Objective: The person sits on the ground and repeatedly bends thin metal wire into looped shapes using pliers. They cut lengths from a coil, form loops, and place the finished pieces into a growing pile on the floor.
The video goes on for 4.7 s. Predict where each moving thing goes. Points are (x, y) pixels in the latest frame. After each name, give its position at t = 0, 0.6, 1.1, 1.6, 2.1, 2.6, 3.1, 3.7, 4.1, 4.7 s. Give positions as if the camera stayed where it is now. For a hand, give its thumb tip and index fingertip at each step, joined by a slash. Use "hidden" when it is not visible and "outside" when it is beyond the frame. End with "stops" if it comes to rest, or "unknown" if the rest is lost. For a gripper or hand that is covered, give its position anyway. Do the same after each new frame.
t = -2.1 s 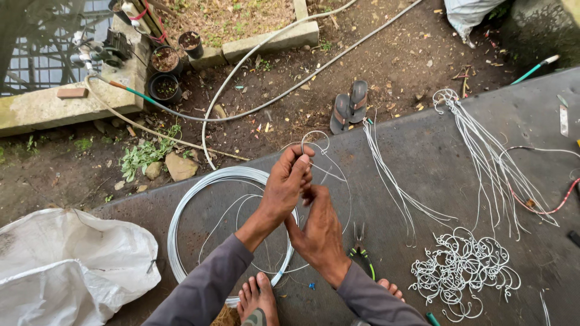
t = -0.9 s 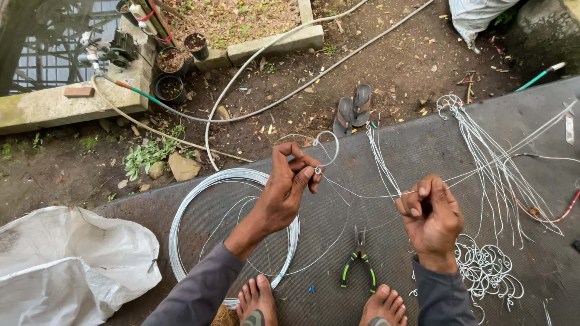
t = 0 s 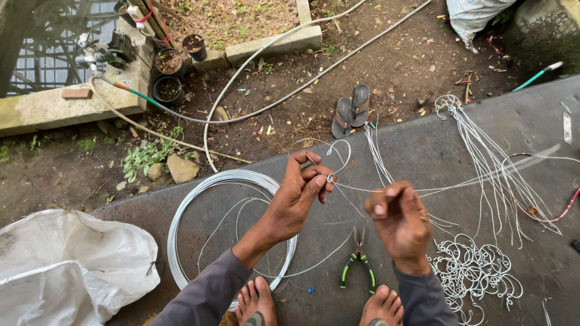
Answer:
wire hanger with hook and long strands: (349, 187) (332, 183) (336, 190) (331, 185) (328, 183) (325, 186) (315, 177) (315, 172) (327, 173) (329, 182)
left hand: (321, 177)/(320, 162) (303, 173)/(316, 171) (312, 179)/(328, 174) (300, 174)/(313, 172) (303, 176)/(317, 166) (309, 185)/(327, 178) (306, 174)/(320, 164) (305, 163)/(311, 161) (285, 193)/(277, 183) (307, 180)/(294, 159)
right hand: (413, 194)/(392, 198) (377, 216)/(380, 155) (387, 210)/(361, 182) (483, 204)/(429, 192) (377, 199)/(370, 188) (367, 195)/(372, 178) (337, 179)/(325, 162) (321, 184)/(325, 169) (335, 181)/(343, 169) (345, 187)/(345, 170)

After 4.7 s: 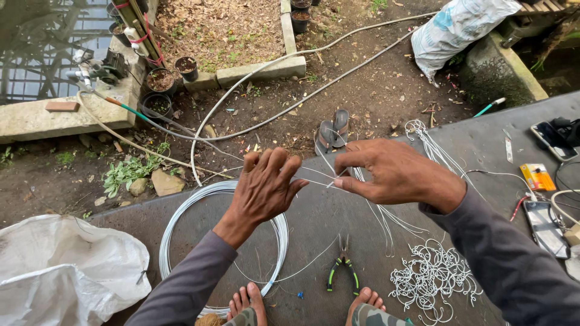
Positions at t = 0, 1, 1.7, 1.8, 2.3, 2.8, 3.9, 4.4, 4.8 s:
wire hanger with hook and long strands: (326, 184) (332, 170) (330, 165) (328, 166) (325, 160) (325, 165) (316, 161) (295, 171) (342, 220)
left hand: (305, 183)/(294, 165) (317, 197)/(324, 150) (329, 178)/(327, 158) (331, 178)/(330, 162) (316, 166)/(330, 167) (323, 174)/(330, 168) (315, 172)/(312, 169) (289, 160)/(292, 178) (337, 224)/(330, 239)
right hand: (342, 186)/(340, 172) (345, 167)/(350, 166) (340, 159)/(342, 153) (339, 159)/(338, 151) (340, 151)/(340, 144) (334, 159)/(338, 151) (324, 169)/(324, 158) (313, 197)/(308, 188) (338, 192)/(331, 187)

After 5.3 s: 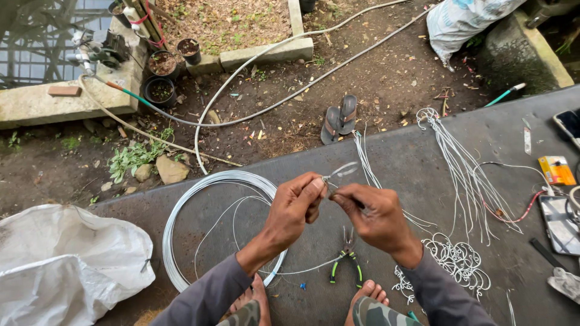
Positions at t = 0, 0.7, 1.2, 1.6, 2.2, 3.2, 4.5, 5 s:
wire hanger with hook and long strands: (328, 179) (342, 221) (334, 192) (333, 195) (336, 206) (346, 218) (342, 216) (349, 211)
left hand: (316, 183)/(321, 200) (339, 220)/(340, 232) (325, 193)/(326, 212) (331, 205)/(327, 206) (328, 217)/(323, 212) (334, 226)/(328, 219) (338, 226)/(344, 226) (339, 216)/(344, 209)
right hand: (339, 200)/(338, 196) (341, 212)/(336, 210) (339, 199)/(338, 198) (350, 198)/(372, 170) (361, 208)/(357, 195) (355, 194)/(348, 202) (369, 220)/(350, 208) (373, 217)/(356, 206)

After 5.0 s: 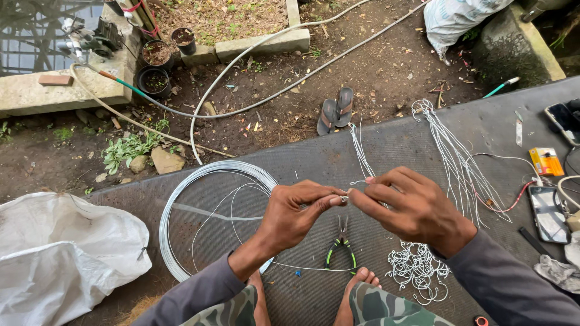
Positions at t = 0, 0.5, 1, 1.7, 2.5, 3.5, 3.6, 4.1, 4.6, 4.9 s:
wire hanger with hook and long strands: (345, 197) (339, 192) (333, 182) (311, 121) (325, 180) (307, 187) (306, 189) (298, 185) (312, 193) (316, 194)
green and black pliers: (342, 245) (342, 245) (342, 245) (342, 245) (342, 245) (347, 237) (345, 239) (369, 249) (317, 208) (320, 209)
left hand: (335, 202)/(341, 195) (332, 202)/(332, 185) (325, 189)/(323, 174) (307, 129)/(310, 113) (270, 187)/(266, 153) (302, 208)/(310, 213) (302, 205)/(309, 215) (289, 201)/(298, 212) (302, 207)/(310, 219) (305, 211)/(310, 227)
right hand: (369, 203)/(352, 192) (349, 198)/(347, 192) (346, 177)/(343, 190) (309, 180)/(327, 120) (337, 182)/(332, 175) (335, 259)/(356, 246) (335, 258)/(356, 245) (366, 258)/(371, 259) (317, 215)/(310, 196) (321, 213)/(315, 198)

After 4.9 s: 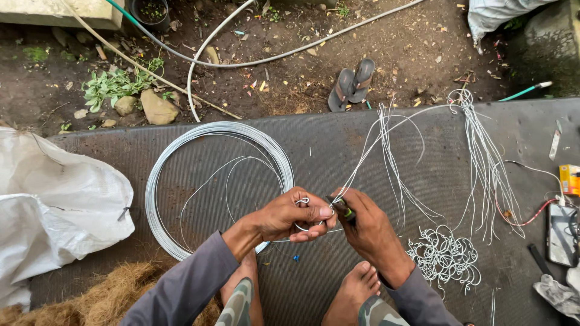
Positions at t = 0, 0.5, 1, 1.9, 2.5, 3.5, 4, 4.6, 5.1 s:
wire hanger with hook and long strands: (343, 192) (350, 196) (337, 192) (336, 198) (315, 140) hidden hidden (344, 125) (341, 57)
green and black pliers: (343, 209) (351, 212) (341, 216) (334, 209) (313, 259) (351, 281) stops
left hand: (326, 210)/(327, 227) (331, 219)/(332, 233) (324, 208)/(320, 207) (319, 218)/(317, 234) (298, 158)/(299, 144) (185, 232)/(172, 242) (278, 165)/(278, 145) (339, 62)/(353, 69) outside
right hand: (339, 211)/(337, 193) (357, 215)/(355, 194) (340, 231)/(347, 224) (330, 217)/(326, 197) (327, 259)/(328, 248) (458, 130)/(437, 128) unknown

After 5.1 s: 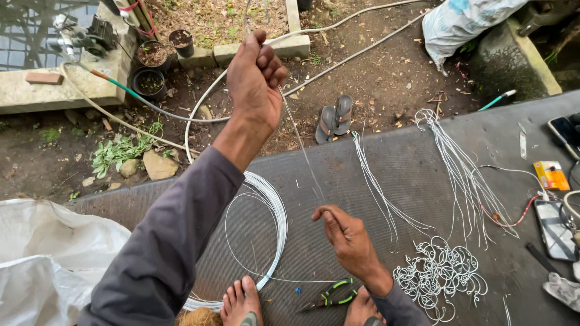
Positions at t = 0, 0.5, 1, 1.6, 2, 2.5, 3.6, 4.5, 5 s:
wire hanger with hook and long strands: (285, 101) (283, 137) (251, 136) (237, 151) (226, 159) (186, 174) (242, 180) (248, 186) (212, 174)
green and black pliers: (330, 298) (330, 298) (330, 298) (330, 298) (324, 299) (328, 271) (326, 232) (327, 257) (332, 237)
left hand: (250, 34)/(268, 32) (319, 185)/(331, 186) (292, 172)/(301, 169) (310, 200)/(319, 198) (296, 191)/(304, 188) (294, 198)/(300, 194) (302, 216)/(310, 214) (292, 205)/(300, 202) (298, 211)/(305, 206)
right hand: (329, 215)/(316, 219) (339, 212)/(326, 220) (326, 220)/(324, 221) (340, 223)/(341, 207) (347, 313)/(331, 282) (318, 273)/(316, 281) (317, 240)/(306, 237) (322, 256)/(308, 266) (319, 250)/(326, 260)

